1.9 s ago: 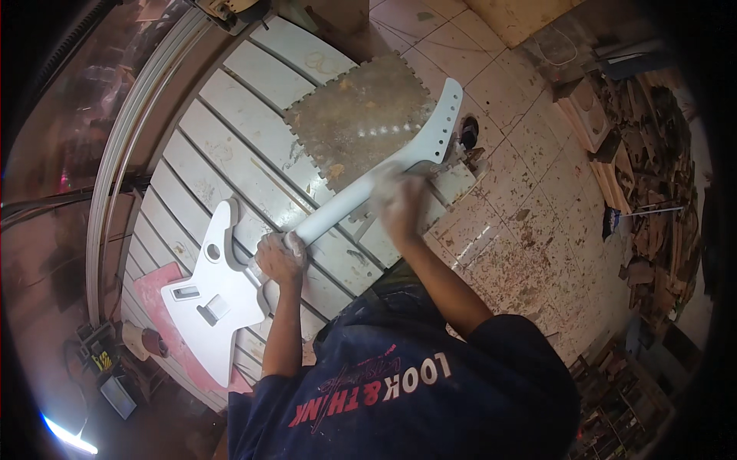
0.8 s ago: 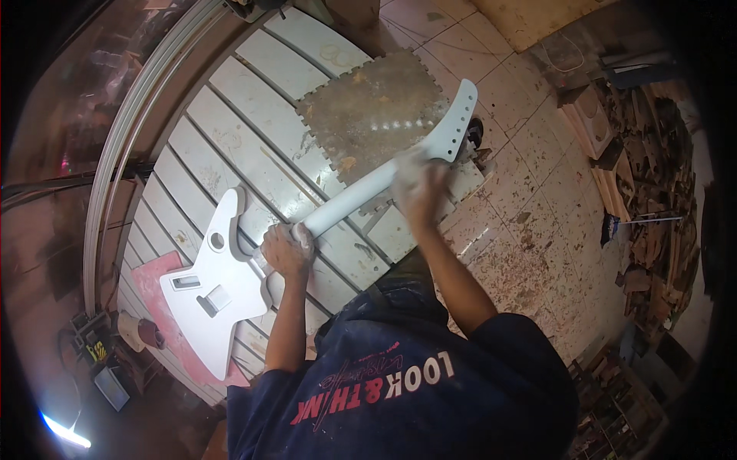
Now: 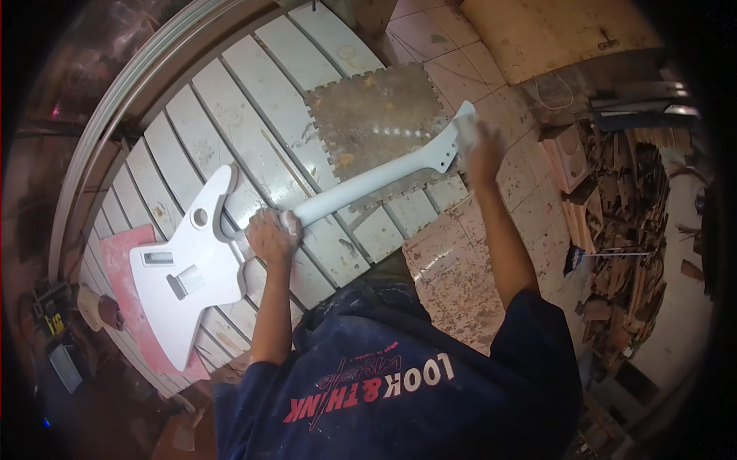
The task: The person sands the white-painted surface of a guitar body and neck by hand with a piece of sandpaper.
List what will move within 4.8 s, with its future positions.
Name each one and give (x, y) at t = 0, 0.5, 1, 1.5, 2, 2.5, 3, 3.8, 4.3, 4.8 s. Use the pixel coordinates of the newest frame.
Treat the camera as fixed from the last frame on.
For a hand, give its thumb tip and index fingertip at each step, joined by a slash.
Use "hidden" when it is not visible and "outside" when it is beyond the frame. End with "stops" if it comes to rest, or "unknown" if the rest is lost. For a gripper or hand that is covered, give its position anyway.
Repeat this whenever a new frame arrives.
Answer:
folded sandpaper pad: (466, 130) (431, 167) (469, 106) (432, 163) (518, 144) (511, 174) (504, 156) (505, 138) (457, 160) (391, 231)
left hand: (291, 213)/(278, 216) (290, 212)/(277, 214) (282, 212)/(271, 215) (281, 217)/(269, 219) (326, 212)/(292, 201) (437, 191)/(412, 151) (402, 190)/(355, 171) (377, 204)/(328, 188) (324, 211)/(304, 208) (376, 241)/(356, 230)
right hand: (454, 149)/(464, 130) (446, 157)/(450, 141) (455, 129)/(460, 111) (445, 151)/(442, 138) (516, 129)/(517, 131) (512, 164)/(514, 159) (507, 146)/(508, 143) (510, 132)/(507, 126) (473, 142)/(444, 141) (395, 207)/(361, 216)

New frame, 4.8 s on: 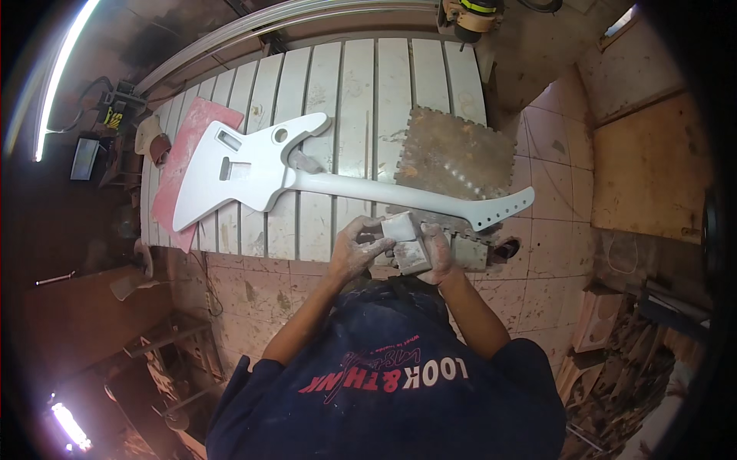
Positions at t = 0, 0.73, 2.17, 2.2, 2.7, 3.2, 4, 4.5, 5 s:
folded sandpaper pad: (407, 243) (328, 194) (370, 188) (361, 190) (355, 186) (348, 188) (427, 207) (473, 199) (378, 226)
left hand: (391, 242)/(383, 224) (302, 193)/(302, 161) (301, 191)/(302, 163) (301, 191)/(302, 163) (301, 192)/(300, 163) (300, 191)/(300, 164) (298, 190)/(298, 163) (296, 184)/(293, 161) (362, 207)/(369, 195)
right hand: (422, 226)/(394, 216) (338, 202)/(343, 187) (346, 197)/(361, 181) (339, 197)/(353, 181) (342, 195)/(354, 177) (340, 195)/(355, 177) (403, 206)/(423, 198) (460, 202)/(481, 195) (396, 212)/(381, 203)

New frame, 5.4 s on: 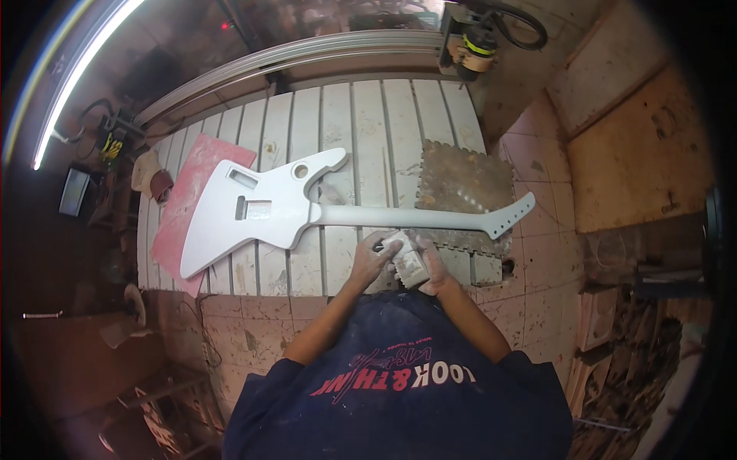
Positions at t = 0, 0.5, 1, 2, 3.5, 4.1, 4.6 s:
folded sandpaper pad: (407, 259) (413, 251) (412, 249) (467, 242) (506, 225) (486, 239) (518, 225)
left hand: (397, 245)/(395, 236) (284, 232)/(254, 223) (365, 240)/(329, 213) (379, 242)/(352, 209) (404, 235)/(388, 211) stops
right hand: (415, 239)/(396, 236) (416, 233)/(403, 234) (416, 232)/(405, 231) (477, 226)/(467, 224) (509, 228)/(516, 216) (494, 236)/(501, 222) (508, 237)/(517, 222)

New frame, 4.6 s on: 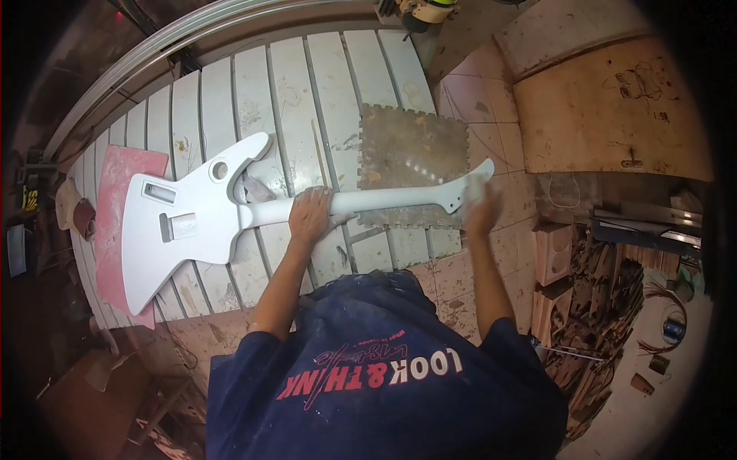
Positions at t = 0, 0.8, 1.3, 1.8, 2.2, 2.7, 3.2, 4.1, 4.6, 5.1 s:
folded sandpaper pad: (474, 189) (486, 177) (523, 198) (477, 270) (458, 269) (443, 303) (422, 319) (413, 321) (415, 316) (337, 279)
left hand: (350, 214)/(327, 190) (349, 216)/(329, 191) (340, 217)/(323, 190) (374, 225)/(353, 187) (340, 220)/(320, 185) (317, 254)/(282, 229) (277, 297)/(245, 280) (281, 295)/(246, 281) (267, 247)/(230, 227) (197, 255)/(173, 237)
right hand: (465, 201)/(474, 185) (469, 185)/(478, 174) (531, 185)/(537, 191) (490, 261)/(490, 261) (468, 261)/(472, 257) (453, 296)/(453, 292) (419, 313)/(425, 313) (408, 319)/(416, 315) (408, 313)/(417, 308) (330, 284)/(339, 266)

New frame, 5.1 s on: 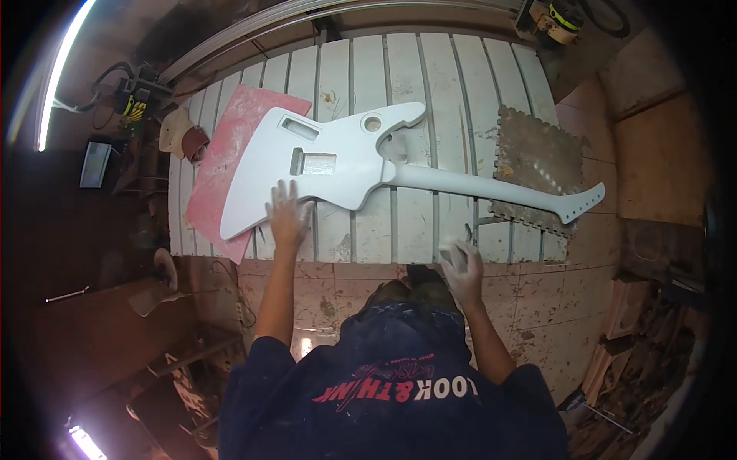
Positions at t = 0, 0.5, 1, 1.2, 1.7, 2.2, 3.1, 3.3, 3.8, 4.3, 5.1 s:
folded sandpaper pad: (454, 256) (397, 211) (367, 188) (338, 198) (343, 196) (387, 187) (271, 223) (322, 203) (271, 220) (344, 205) (415, 177)
left hand: (315, 204)/(294, 180) (281, 189)/(256, 170) unknown
right hand: (446, 261)/(459, 244) (386, 220)/(401, 199) (356, 196)/(361, 176) (339, 207)/(343, 187) (343, 204)/(350, 183) (369, 200)/(385, 190) (274, 223)/(274, 212) (292, 216)/(296, 207) (267, 225)/(270, 213) (346, 202)/(363, 209) (411, 180)/(429, 171)

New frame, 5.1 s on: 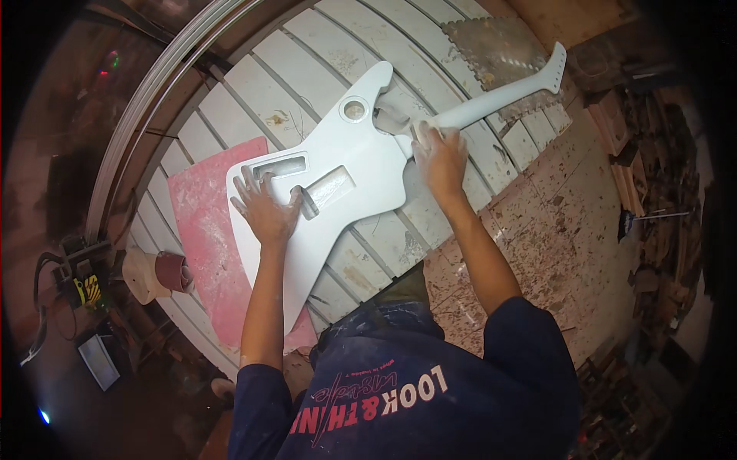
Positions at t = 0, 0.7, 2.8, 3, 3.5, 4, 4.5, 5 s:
folded sandpaper pad: (423, 136) (418, 149) (424, 159) (421, 137) (375, 179) (397, 69) (362, 114) (354, 104)
right hand: (421, 141)/(430, 122) (409, 160)/(411, 138) (422, 171)/(420, 148) (417, 162)/(408, 139) (384, 172)/(369, 156) (387, 113)/(386, 103) (368, 107)/(366, 95) (345, 112)/(347, 98)

